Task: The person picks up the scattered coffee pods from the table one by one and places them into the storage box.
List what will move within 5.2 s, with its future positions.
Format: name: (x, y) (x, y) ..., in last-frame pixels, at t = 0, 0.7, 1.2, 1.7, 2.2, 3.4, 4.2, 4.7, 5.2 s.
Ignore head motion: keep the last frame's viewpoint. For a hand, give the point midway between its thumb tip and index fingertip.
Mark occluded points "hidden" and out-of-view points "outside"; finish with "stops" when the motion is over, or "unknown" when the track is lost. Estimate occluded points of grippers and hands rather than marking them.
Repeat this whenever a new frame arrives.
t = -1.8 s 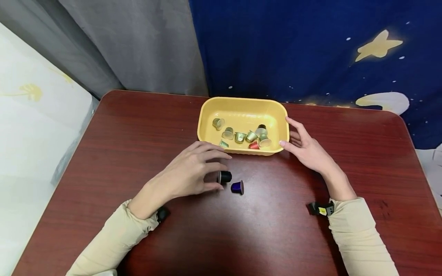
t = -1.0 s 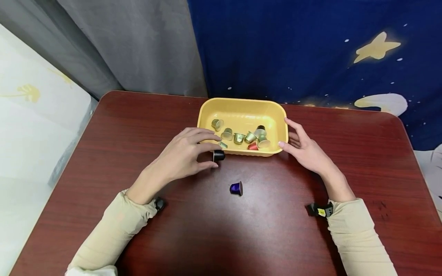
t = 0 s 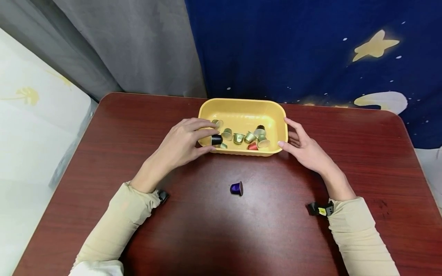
black coffee pod: (217, 140) (217, 133) (220, 131) (219, 130) (219, 130) (213, 137) stops
left hand: (213, 141) (214, 134) (215, 132) (215, 131) (216, 132) (215, 133) (220, 140) (223, 147) (225, 155)

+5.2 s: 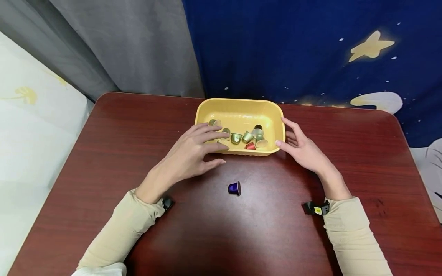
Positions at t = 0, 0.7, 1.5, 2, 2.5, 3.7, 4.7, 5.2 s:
left hand: (223, 155) (226, 166) (229, 180) (231, 186) (232, 188) (233, 190) (235, 192) (235, 187)

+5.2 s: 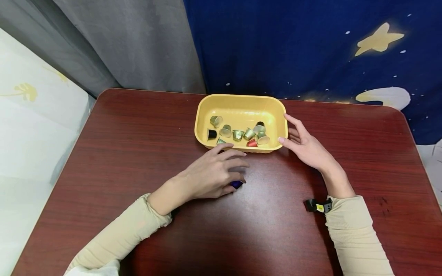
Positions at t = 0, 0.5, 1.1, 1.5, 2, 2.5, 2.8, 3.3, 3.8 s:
purple coffee pod: (236, 183) (236, 174) (234, 162) (232, 151) (231, 143) (229, 137) stops
left hand: (236, 185) (234, 177) (234, 162) (231, 152) (229, 145) (227, 139) stops

